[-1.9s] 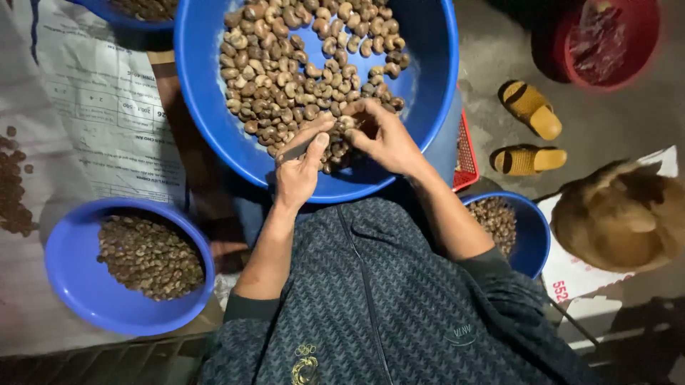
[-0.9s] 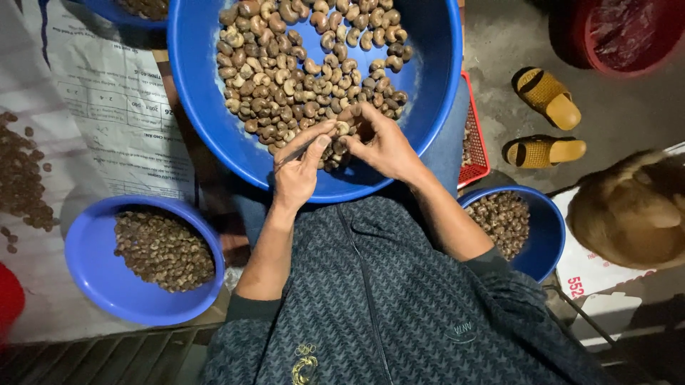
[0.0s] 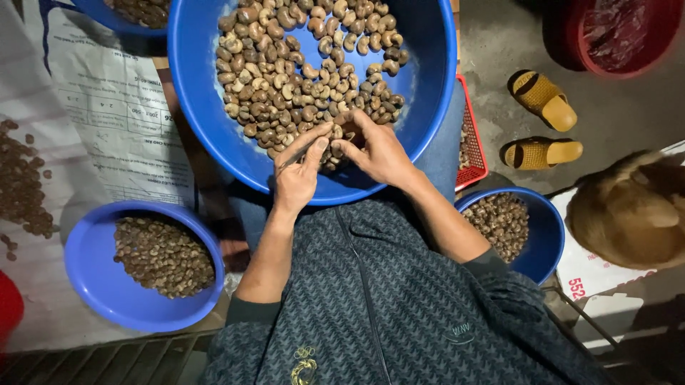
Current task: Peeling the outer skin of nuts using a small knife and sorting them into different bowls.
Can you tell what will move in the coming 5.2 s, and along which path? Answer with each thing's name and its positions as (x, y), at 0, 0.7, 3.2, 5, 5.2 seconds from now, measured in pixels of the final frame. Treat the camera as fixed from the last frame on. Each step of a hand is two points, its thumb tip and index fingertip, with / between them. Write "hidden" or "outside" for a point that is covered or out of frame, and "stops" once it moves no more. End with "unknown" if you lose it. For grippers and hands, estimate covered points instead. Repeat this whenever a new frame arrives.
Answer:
right hand: (337, 145)/(339, 121) (343, 139)/(340, 121) (353, 128)/(351, 112) (303, 139)/(297, 131) (295, 141)/(286, 136)

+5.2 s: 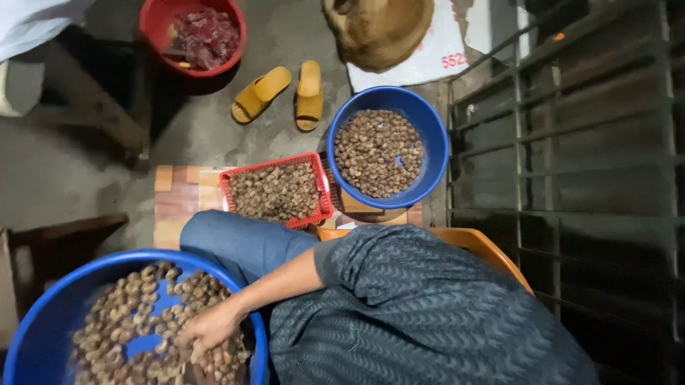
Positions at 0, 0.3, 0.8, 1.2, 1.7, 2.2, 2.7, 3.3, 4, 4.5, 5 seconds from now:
small knife: hidden (194, 384) (191, 375) (191, 378) (186, 382) (188, 382) (188, 382) (189, 382) (189, 376) (183, 371) (185, 366)
brown cashew nut: hidden hidden (195, 321) (194, 324) (186, 329) (187, 325) (188, 330) (185, 330) (181, 322) hidden hidden
left hand: (194, 357)/(214, 359) (181, 356)/(194, 345) (185, 352)/(182, 339) (185, 354)/(181, 340) (181, 361)/(175, 347) (183, 358)/(176, 344) (182, 358)/(180, 342) (181, 358)/(178, 343) (188, 351)/(183, 341) (180, 351)/(177, 340) (181, 348)/(180, 335)
right hand: (199, 355)/(194, 358) (208, 342)/(200, 334) (204, 322)/(187, 314) (202, 325)/(187, 322) (188, 328)/(180, 326) (196, 328)/(181, 321) (198, 331)/(180, 326) (191, 333)/(174, 327) (192, 323)/(169, 318) (334, 141)/(332, 130) (207, 229)/(187, 229)

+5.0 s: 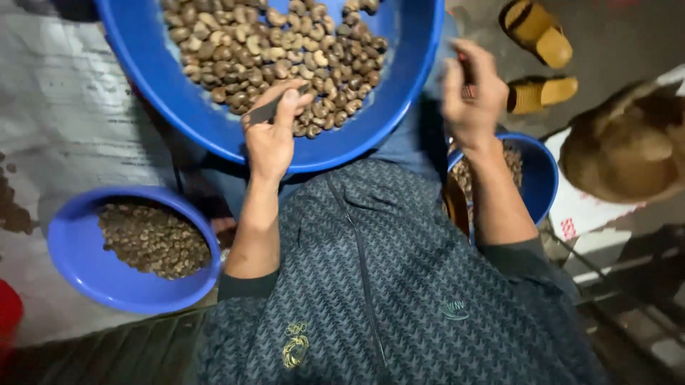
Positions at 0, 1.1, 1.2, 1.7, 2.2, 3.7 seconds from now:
small knife: (270, 109) (266, 109) (262, 114) (262, 119) (257, 117) (256, 117)
left hand: (292, 95)/(299, 84) (285, 97)/(289, 84) (283, 99)/(287, 83) (286, 101)/(295, 82) (278, 98)/(290, 80) (279, 96)/(288, 80)
right hand: (444, 65)/(448, 42) (336, 80)/(343, 65) (325, 87)/(333, 70) (313, 92)/(300, 77) (308, 97)/(305, 72) (384, 77)/(385, 67)

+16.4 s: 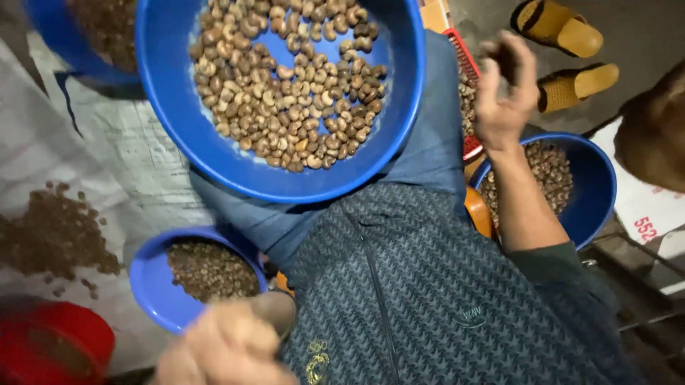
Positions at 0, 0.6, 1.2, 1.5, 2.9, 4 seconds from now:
small knife: (273, 312) (238, 197) (231, 189) (233, 196) (252, 180) (252, 181)
brown cashew nut: hidden hidden hidden (285, 120) (296, 144) (294, 148)
left hand: (233, 374)/(242, 382) (190, 198)/(238, 167) (251, 168)/(248, 154) (254, 168)/(255, 154) (278, 160)/(281, 149) (277, 160)/(279, 150)
right hand: (485, 69)/(502, 40) (291, 95)/(290, 83) (281, 104)/(288, 91) (291, 125)/(288, 122) (302, 158)/(293, 131) (297, 162)/(292, 136)

